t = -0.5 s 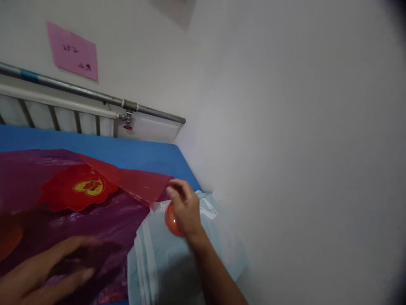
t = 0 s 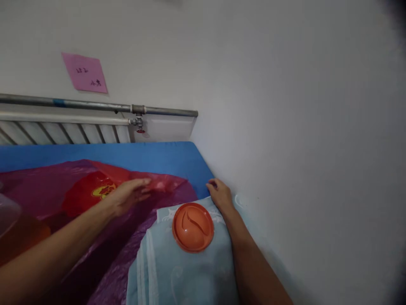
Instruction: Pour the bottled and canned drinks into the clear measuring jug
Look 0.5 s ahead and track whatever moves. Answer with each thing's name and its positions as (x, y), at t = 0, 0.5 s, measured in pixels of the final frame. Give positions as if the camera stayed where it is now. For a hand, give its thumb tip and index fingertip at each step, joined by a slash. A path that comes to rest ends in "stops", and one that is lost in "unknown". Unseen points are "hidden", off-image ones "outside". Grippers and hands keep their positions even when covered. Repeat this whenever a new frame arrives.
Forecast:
translucent red plastic sheet: (95, 233) (125, 211)
left hand: (148, 182)/(151, 181) (165, 151)/(166, 153)

